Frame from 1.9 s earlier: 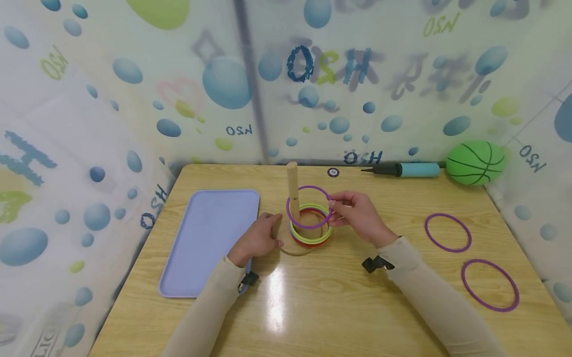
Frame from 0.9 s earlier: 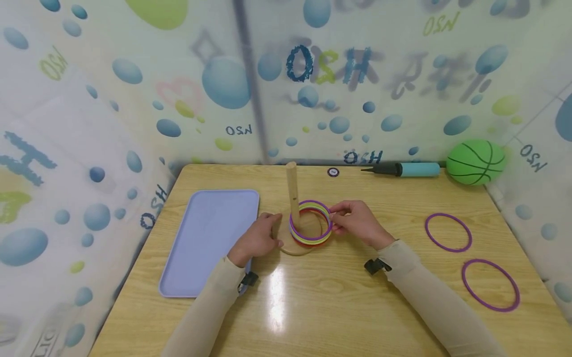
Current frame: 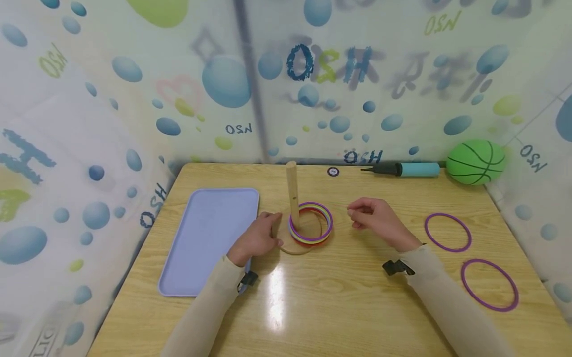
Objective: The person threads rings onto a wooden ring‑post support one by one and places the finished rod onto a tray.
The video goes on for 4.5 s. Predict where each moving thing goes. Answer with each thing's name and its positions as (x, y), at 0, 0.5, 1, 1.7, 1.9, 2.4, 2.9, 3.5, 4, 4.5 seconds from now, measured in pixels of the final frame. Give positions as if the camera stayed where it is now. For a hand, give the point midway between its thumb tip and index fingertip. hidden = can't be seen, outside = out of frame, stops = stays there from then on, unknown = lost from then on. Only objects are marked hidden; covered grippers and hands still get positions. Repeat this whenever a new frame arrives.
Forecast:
purple plastic ring: (448, 232) (448, 232) (448, 232) (448, 232) (448, 232) (442, 233) (432, 226) (424, 217) (413, 210) (394, 194)
right hand: (344, 211) (380, 207) (426, 201) (448, 204) (450, 208) (448, 219) (442, 222) (436, 215) (430, 208) (411, 192)

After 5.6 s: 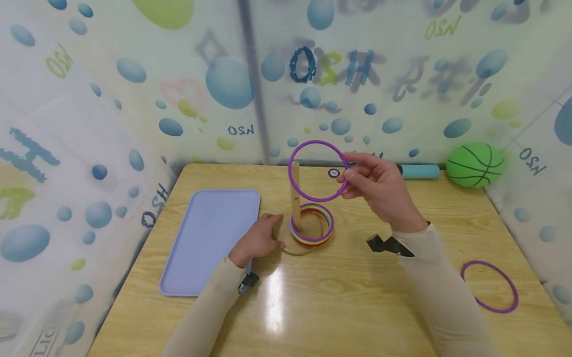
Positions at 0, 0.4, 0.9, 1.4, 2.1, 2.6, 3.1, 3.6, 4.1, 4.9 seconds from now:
purple plastic ring: (319, 171) (308, 183) (307, 202) (310, 217) (312, 220) stops
right hand: (339, 165) (324, 176) (321, 195) (323, 209) (325, 211) (327, 212) (346, 209) (379, 215) (426, 224) (485, 255)

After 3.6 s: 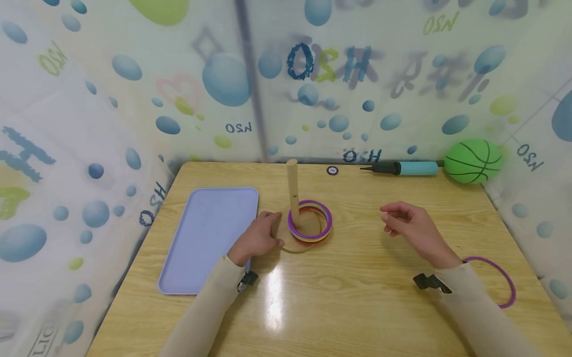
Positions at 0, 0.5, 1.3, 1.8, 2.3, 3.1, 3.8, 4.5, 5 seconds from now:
purple plastic ring: (487, 282) (487, 282) (487, 282) (483, 281) (468, 270) (455, 255) (422, 237) (361, 214) (322, 188)
right hand: (377, 212) (424, 221) (482, 251) (477, 256) (470, 252) (462, 237) (433, 219) (372, 194) (335, 169)

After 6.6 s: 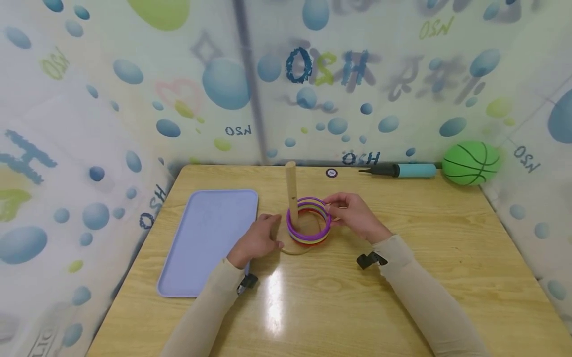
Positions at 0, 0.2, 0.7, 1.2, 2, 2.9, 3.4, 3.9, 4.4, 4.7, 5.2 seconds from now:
left hand: (276, 229) (276, 229) (276, 229) (276, 229) (274, 225) (222, 230) (186, 228) (176, 238) stops
right hand: (320, 205) (321, 206) (321, 209) (324, 209) (325, 203) (307, 199) (291, 193) (288, 199) (286, 203) stops

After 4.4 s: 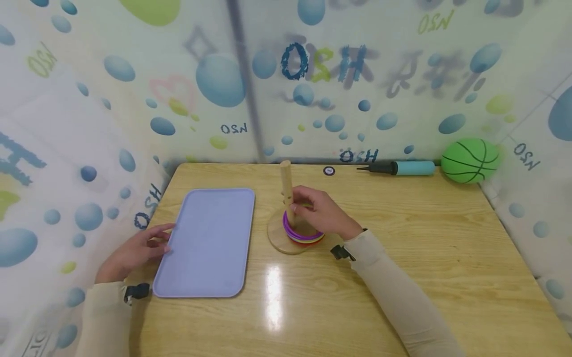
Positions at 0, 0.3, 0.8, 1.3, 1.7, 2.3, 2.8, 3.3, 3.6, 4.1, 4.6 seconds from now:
purple plastic ring: (305, 220) (304, 220) (300, 218) (292, 213) (280, 210) (249, 205) (227, 205) (213, 211) (211, 215) stops
wooden ring post with round base: (290, 211) (290, 211) (286, 210) (278, 203) (263, 198) (231, 194) (206, 194) (191, 203) stops
right hand: (282, 202) (282, 202) (279, 200) (267, 192) (251, 188) (216, 183) (191, 184) (174, 191) (175, 194) stops

